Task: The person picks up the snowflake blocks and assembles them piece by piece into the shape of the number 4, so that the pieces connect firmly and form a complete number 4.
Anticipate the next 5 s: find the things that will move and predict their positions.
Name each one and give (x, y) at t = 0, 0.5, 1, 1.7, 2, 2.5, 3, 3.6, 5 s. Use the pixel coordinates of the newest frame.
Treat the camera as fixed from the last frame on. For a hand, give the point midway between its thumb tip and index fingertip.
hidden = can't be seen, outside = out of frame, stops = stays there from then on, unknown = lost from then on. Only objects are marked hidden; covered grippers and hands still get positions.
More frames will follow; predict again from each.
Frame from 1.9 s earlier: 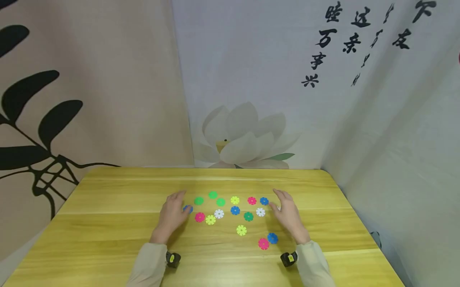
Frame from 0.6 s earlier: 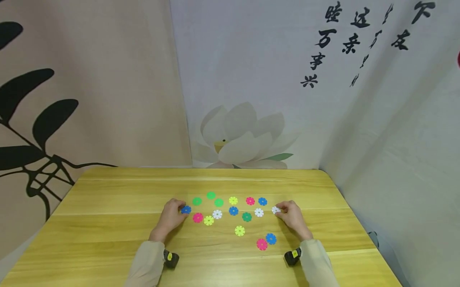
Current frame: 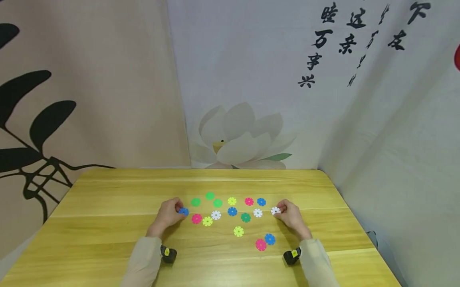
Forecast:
blue snowflake block: (184, 212) (184, 215) (186, 213) (200, 209) (207, 210) (215, 210) (221, 212) (223, 213) (218, 207)
white snowflake block: (275, 210) (276, 211) (272, 210) (256, 212) (250, 212) (241, 213) (232, 214) (231, 215) (226, 209)
left hand: (180, 212) (179, 213) (181, 212) (196, 209) (202, 210) (211, 210) (217, 212) (219, 213) (215, 208)
right hand: (272, 211) (273, 211) (269, 211) (254, 212) (248, 212) (240, 214) (230, 214) (228, 215) (247, 202)

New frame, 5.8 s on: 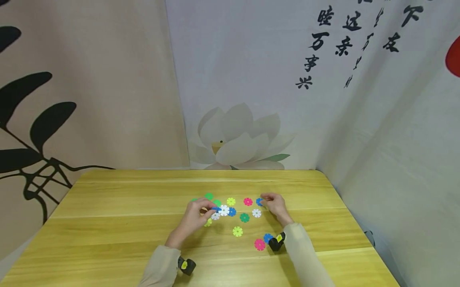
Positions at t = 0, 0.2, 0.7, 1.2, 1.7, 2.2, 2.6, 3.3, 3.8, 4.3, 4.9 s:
blue snowflake block: (259, 202) (260, 202) (261, 202) (262, 202) (261, 202) (255, 202) (246, 207) (238, 207) (236, 207) stops
right hand: (257, 199) (257, 200) (257, 202) (259, 201) (258, 200) (252, 201) (244, 205) (237, 206) (235, 208) (234, 209) (237, 205)

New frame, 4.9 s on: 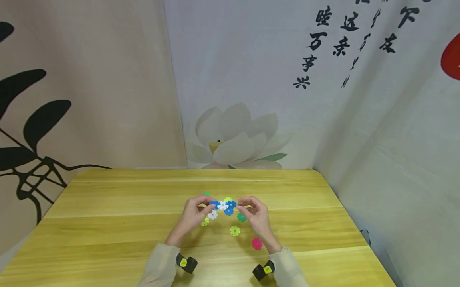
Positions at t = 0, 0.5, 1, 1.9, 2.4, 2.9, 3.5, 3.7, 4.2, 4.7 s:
white snowflake block: (254, 212) (254, 212) (254, 212) (255, 212) (254, 211) (247, 208) (241, 207) (240, 207) stops
right hand: (235, 204) (249, 206) (251, 210) (252, 212) (251, 210) (246, 208) (241, 207) (240, 207) (239, 208) (237, 209)

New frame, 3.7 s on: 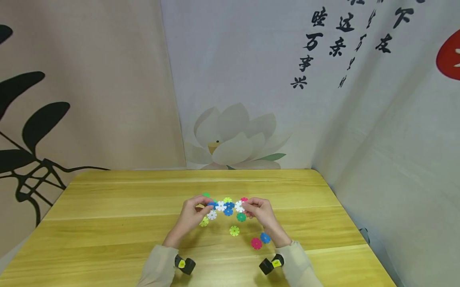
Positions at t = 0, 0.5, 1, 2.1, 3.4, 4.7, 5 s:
right hand: (239, 206) (238, 207) (236, 209) (235, 209) (228, 210) (223, 213) (223, 213)

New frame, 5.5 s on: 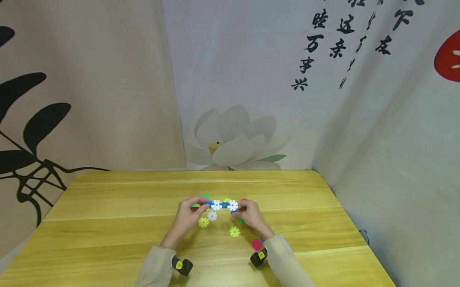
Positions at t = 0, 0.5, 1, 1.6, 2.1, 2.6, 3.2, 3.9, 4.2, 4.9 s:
blue snowflake block: (208, 204) (208, 203) (208, 202) (207, 203) (209, 205) (208, 205) (205, 197) (200, 195) stops
white snowflake block: (216, 205) (216, 204) (216, 203) (215, 204) (217, 206) (216, 206) (214, 198) (208, 197) stops
blue snowflake block: (225, 205) (225, 204) (225, 203) (224, 204) (226, 205) (224, 206) (222, 200) stops
white snowflake block: (233, 206) (233, 205) (233, 203) (232, 204) (234, 204) (232, 207) (230, 202) stops
blue snowflake block: (235, 211) (244, 204) (243, 203) (241, 204) (242, 203) (241, 207) (239, 202) (233, 204) (233, 205) (235, 200)
left hand: (206, 204) (206, 204) (205, 203) (205, 203) (207, 205) (205, 204) (208, 199) (213, 201) (215, 202) (216, 200)
right hand: (230, 214) (241, 205) (240, 203) (239, 204) (239, 203) (238, 206) (236, 203) (230, 204) (231, 205) (232, 200)

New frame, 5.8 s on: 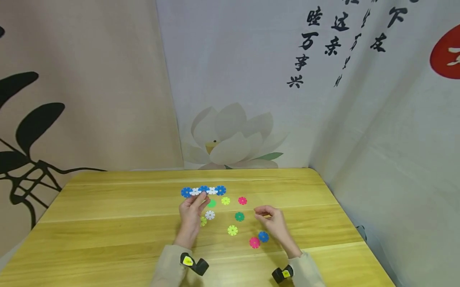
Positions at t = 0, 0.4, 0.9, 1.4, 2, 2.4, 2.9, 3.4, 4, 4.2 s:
blue snowflake block: (263, 237) (263, 237) (262, 236) (260, 228) (243, 202) (236, 196) stops
right hand: (251, 213) (256, 229) (257, 236) (256, 226) (241, 202) (234, 196) (231, 195) stops

